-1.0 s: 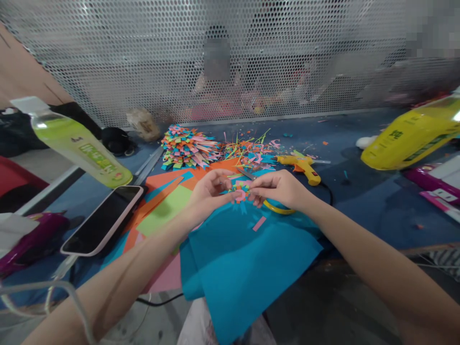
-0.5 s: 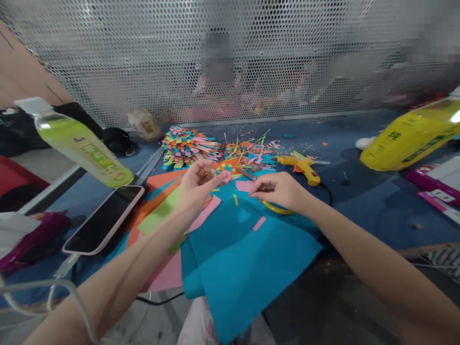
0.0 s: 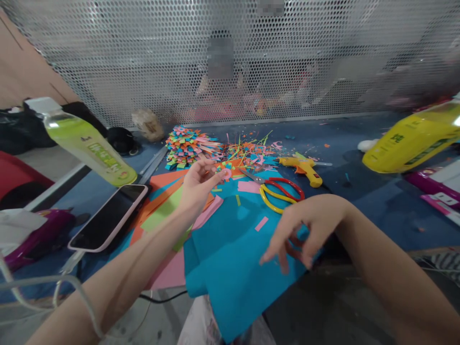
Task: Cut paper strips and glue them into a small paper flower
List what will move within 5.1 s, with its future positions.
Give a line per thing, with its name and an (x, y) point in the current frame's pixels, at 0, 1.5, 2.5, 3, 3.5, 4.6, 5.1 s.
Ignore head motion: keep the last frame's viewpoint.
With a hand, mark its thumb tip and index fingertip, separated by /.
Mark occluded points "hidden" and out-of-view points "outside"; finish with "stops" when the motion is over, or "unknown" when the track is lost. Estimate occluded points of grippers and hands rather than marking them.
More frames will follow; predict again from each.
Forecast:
small multicolored paper flower: (225, 173) (221, 172) (211, 168) (213, 166) (212, 167) (208, 164) (209, 161)
left hand: (226, 174)/(214, 165) (224, 170)/(211, 164) (214, 165)/(200, 160) (214, 165)/(202, 161) (215, 165)/(201, 159) (213, 164)/(198, 158) (212, 163)/(197, 156)
right hand: (310, 271)/(264, 264) (234, 205)/(224, 202) (225, 198)/(224, 198) (232, 192)/(231, 194) (232, 201)/(228, 198) (227, 196)/(229, 196) (232, 190)/(235, 191)

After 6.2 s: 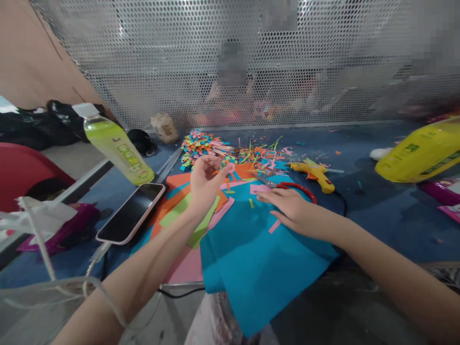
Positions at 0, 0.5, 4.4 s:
small multicolored paper flower: (229, 167) (230, 167) (265, 186)
right hand: (272, 213)/(258, 201) (293, 253)/(296, 243) (264, 189)/(265, 195)

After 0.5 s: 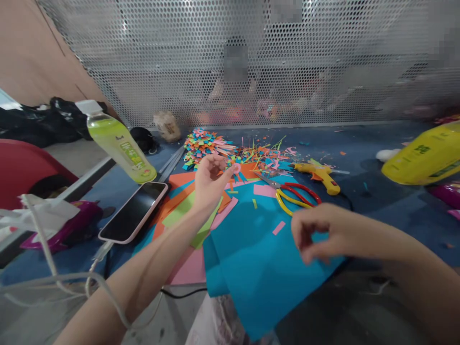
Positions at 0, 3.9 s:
small multicolored paper flower: (235, 167) (270, 187)
right hand: (300, 257)/(303, 246) (269, 189)/(270, 196)

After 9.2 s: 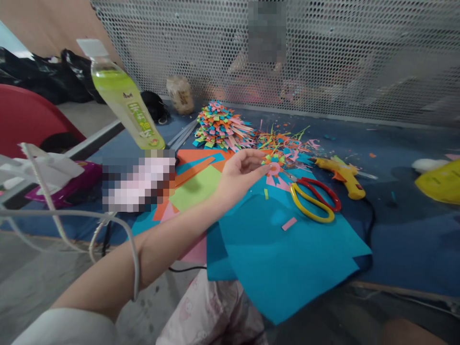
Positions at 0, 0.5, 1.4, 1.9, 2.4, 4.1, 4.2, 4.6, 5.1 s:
small multicolored paper flower: (274, 169) (275, 170) (278, 166) (288, 175) (288, 178) (267, 163) (260, 163) hidden hidden
left hand: (273, 167)/(266, 157) (275, 169)/(267, 159) (278, 171)/(269, 161) (271, 181)/(278, 176) (268, 190)/(276, 185) (269, 164)/(263, 149) (264, 162)/(259, 146) (242, 172)/(243, 152) (258, 185)/(281, 165)

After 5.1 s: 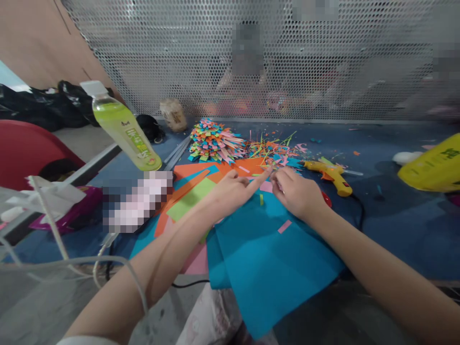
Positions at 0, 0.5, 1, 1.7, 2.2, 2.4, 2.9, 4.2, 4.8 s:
left hand: (251, 192)/(270, 172) (257, 193)/(281, 178) (248, 191)/(269, 171) (252, 189)/(275, 180) (249, 190)/(275, 178) (255, 192)/(285, 190) (261, 198)/(288, 201) (264, 217)/(298, 199) (265, 280)/(288, 220)
right hand: (275, 182)/(272, 180) (283, 219)/(280, 221) (275, 207)/(276, 211) (284, 184)/(279, 185) (284, 184)/(282, 186) (285, 185)/(282, 186) (285, 188)/(282, 188) (280, 204)/(278, 207) (284, 224)/(285, 227)

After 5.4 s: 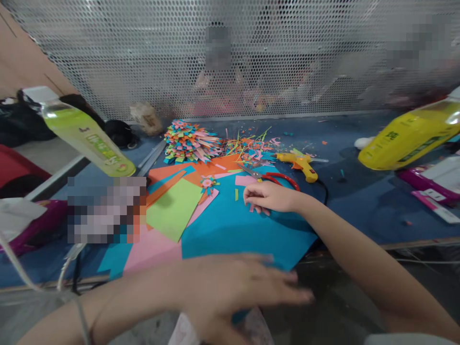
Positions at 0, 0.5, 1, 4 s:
small multicolored paper flower: (208, 184) (208, 184) (208, 184) (218, 173)
left hand: outside/(303, 282) (272, 341)/(293, 271) unknown
right hand: (248, 202)/(249, 205) (248, 201)/(249, 205) (247, 201)/(248, 205) (329, 339)/(294, 333)

